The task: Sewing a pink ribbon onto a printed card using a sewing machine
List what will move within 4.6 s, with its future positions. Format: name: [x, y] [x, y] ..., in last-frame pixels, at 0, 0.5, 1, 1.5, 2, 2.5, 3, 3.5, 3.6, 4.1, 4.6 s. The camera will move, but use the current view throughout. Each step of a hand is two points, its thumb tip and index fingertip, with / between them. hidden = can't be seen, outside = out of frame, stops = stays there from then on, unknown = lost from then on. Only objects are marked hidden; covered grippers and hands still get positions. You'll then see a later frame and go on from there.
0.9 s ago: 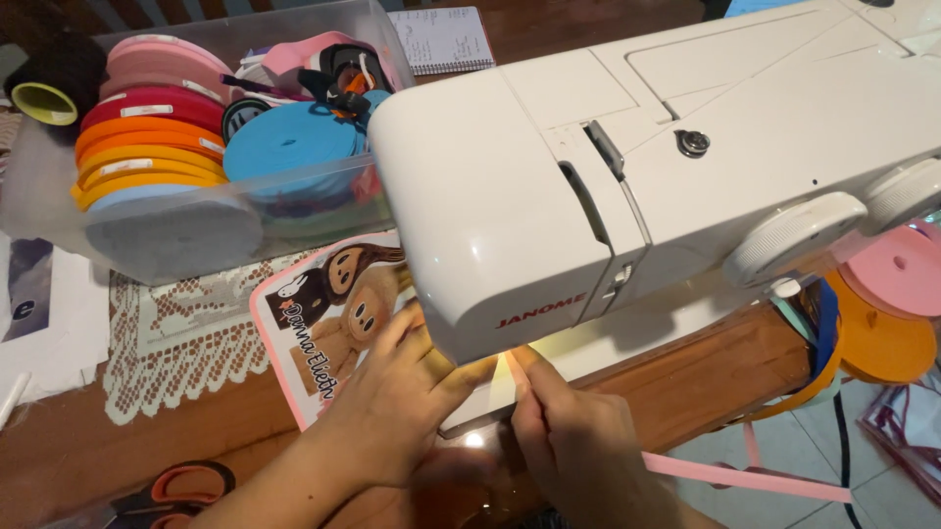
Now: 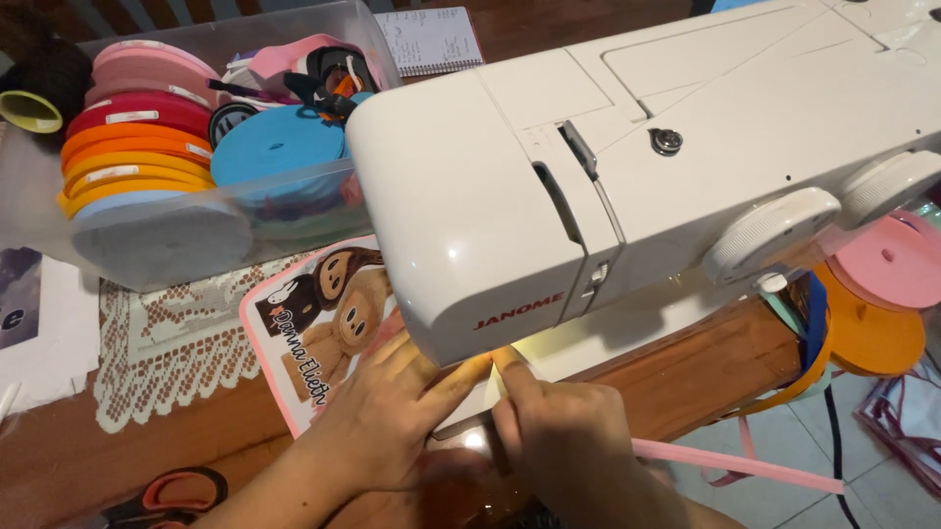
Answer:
printed cartoon card with pink edging: [357, 341] [358, 352] [354, 366] [355, 373] [362, 389] [363, 399] [386, 417] [397, 418] [397, 420] [413, 424] [420, 427]
left hand: [495, 458]/[491, 359] [503, 437]/[483, 356] [509, 487]/[480, 359] [523, 500]/[484, 360] [535, 489]/[490, 358] [504, 505]/[481, 367] [520, 517]/[500, 375] [518, 494]/[501, 369] [518, 487]/[501, 370] [518, 480]/[505, 371] [517, 458]/[503, 359]
right hand: [511, 395]/[515, 354] [514, 372]/[524, 377] [499, 388]/[492, 355] [502, 390]/[508, 360] [514, 377]/[523, 377] [495, 415]/[489, 366] [511, 379]/[522, 369] [520, 380]/[515, 367] [525, 384]/[517, 369] [522, 377]/[521, 375] [514, 374]/[522, 376]

